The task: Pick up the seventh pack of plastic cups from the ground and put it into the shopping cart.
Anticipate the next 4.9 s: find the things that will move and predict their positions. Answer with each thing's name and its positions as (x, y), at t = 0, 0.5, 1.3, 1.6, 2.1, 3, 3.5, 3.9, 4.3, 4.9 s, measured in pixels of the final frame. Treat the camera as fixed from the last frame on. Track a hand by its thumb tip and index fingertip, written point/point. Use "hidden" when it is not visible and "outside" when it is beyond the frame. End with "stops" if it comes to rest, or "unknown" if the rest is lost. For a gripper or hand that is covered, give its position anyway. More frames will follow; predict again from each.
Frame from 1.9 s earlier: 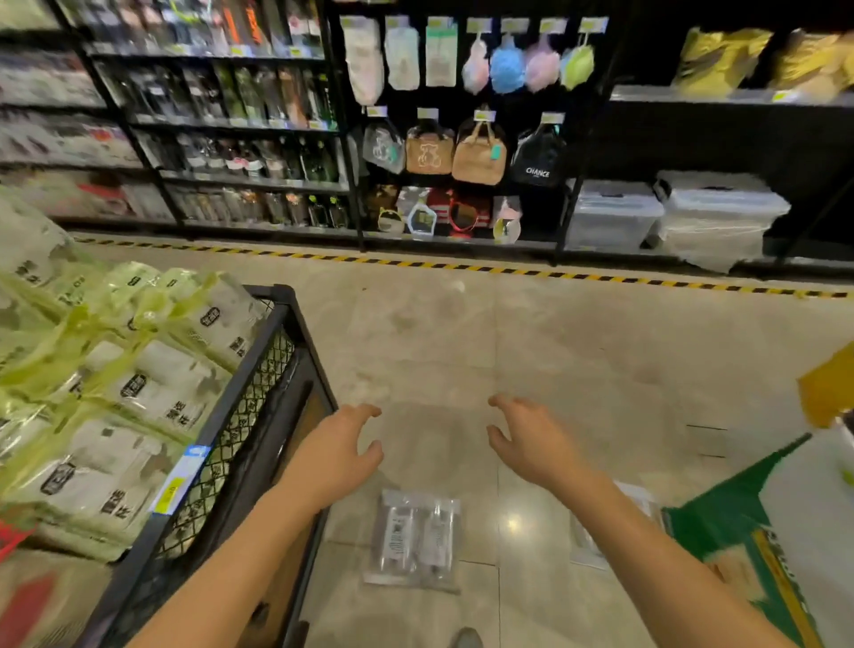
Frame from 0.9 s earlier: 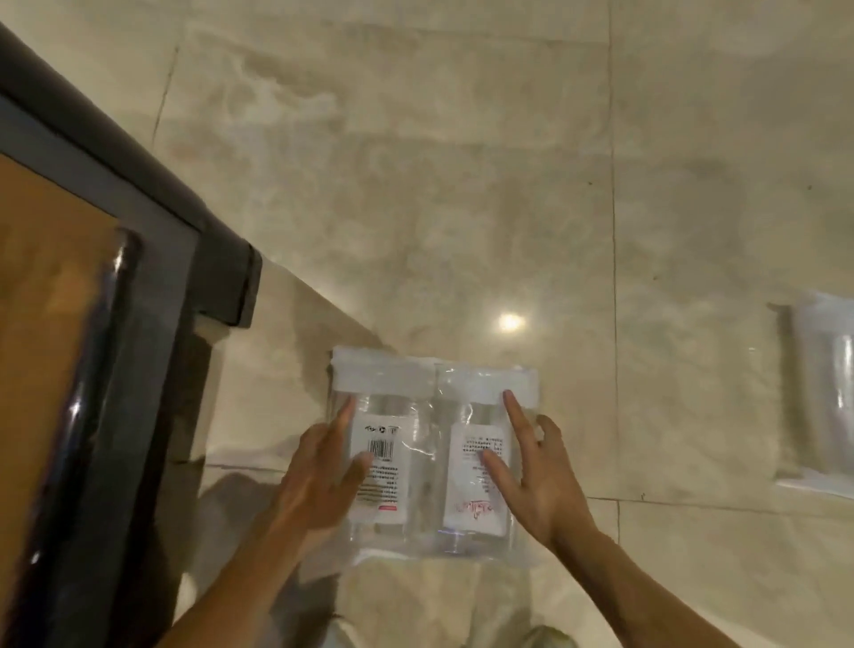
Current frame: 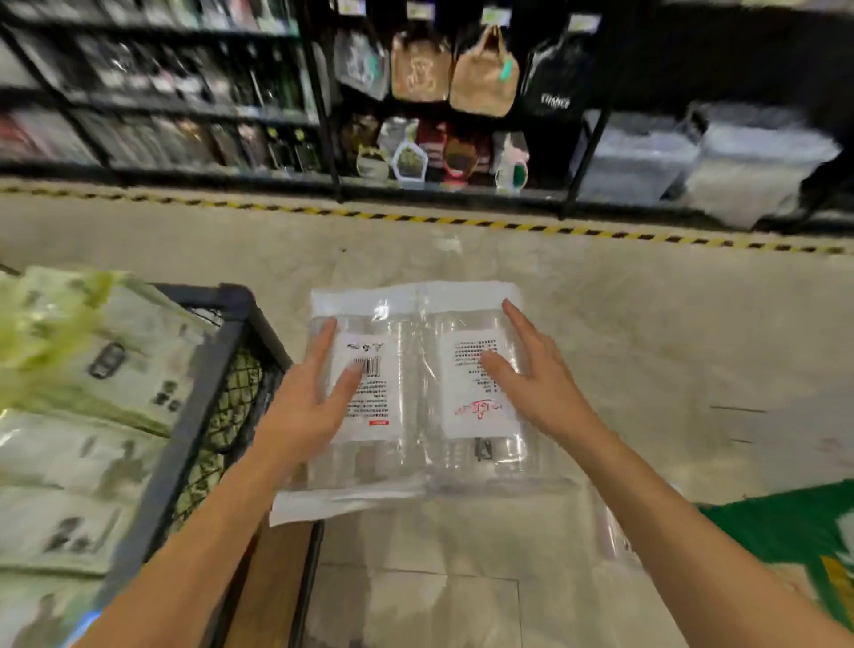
clear pack of plastic cups with white barcode labels: (420, 397) (219, 239) hidden hidden hidden hidden hidden hidden hidden hidden
left hand: (361, 366)/(337, 320) outside unknown
right hand: (484, 354)/(508, 300) (402, 45)/outside unknown

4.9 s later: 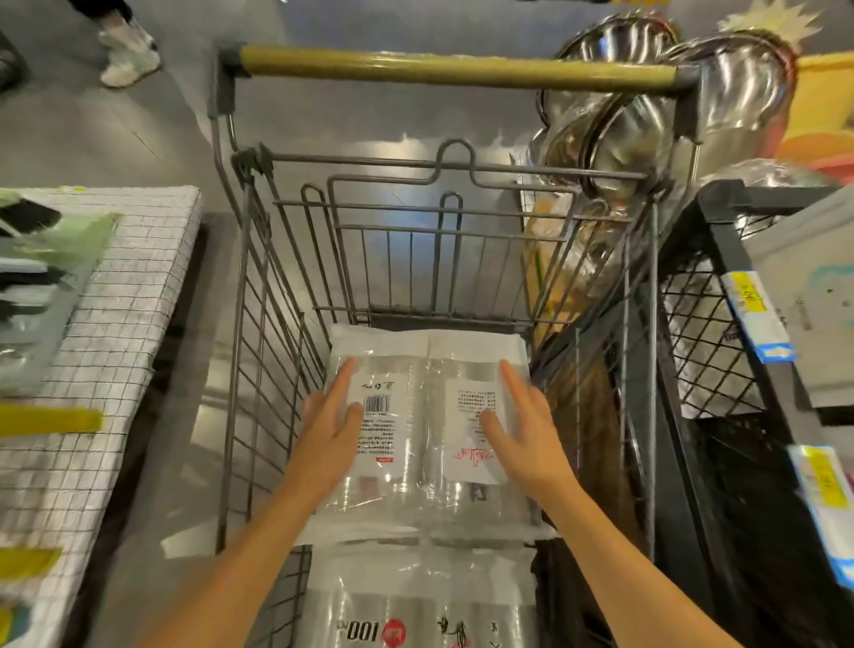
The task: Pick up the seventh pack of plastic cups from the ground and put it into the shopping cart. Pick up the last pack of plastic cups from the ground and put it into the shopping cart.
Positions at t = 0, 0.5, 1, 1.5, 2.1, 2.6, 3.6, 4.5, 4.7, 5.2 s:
clear pack of plastic cups with white barcode labels: (427, 434) (455, 468) stops
left hand: (360, 398)/(354, 353) (383, 373)/(373, 330) unknown
right hand: (486, 409)/(508, 360) (520, 379)/(529, 335) unknown

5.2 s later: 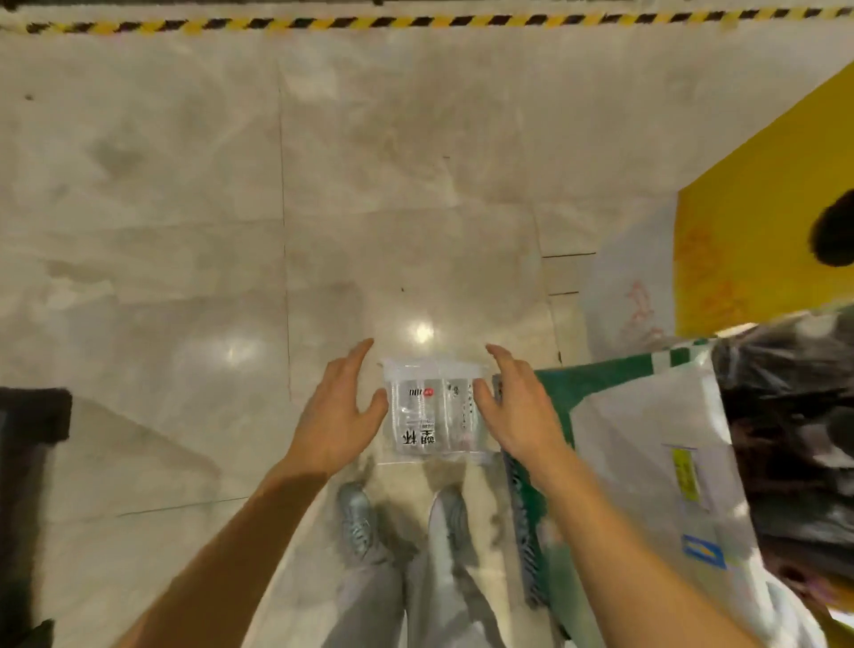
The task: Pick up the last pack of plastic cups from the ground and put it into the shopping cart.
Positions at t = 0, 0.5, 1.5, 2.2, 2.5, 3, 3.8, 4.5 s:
clear pack of plastic cups with black characters and red dot: (434, 410) (430, 407) (252, 144) hidden hidden hidden hidden hidden
left hand: (385, 386)/(370, 334) (402, 411)/(390, 382) (25, 79)/outside unknown
right hand: (476, 378)/(487, 344) (454, 409)/(465, 386) (330, 39)/outside unknown

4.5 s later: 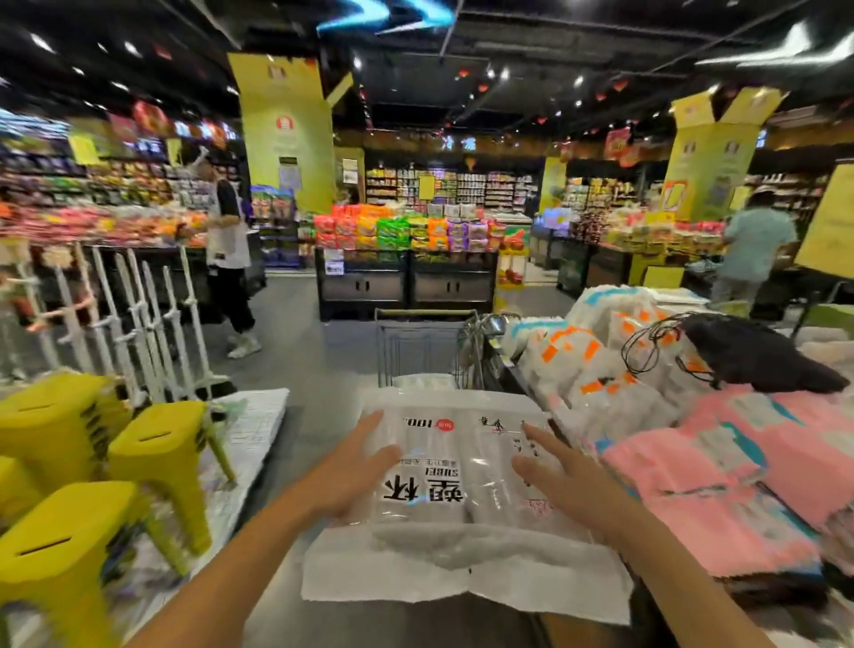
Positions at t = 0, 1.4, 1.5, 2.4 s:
clear pack of plastic cups with black characters and red dot: (460, 492) (420, 359) (422, 373) (430, 411)
left hand: (397, 441)/(384, 404) (397, 346)/(391, 334) (399, 363)/(395, 351) (409, 408)/(404, 397)
right hand: (514, 452)/(518, 419) (442, 348)/(449, 339) (443, 363)/(451, 356) (447, 407)/(453, 397)

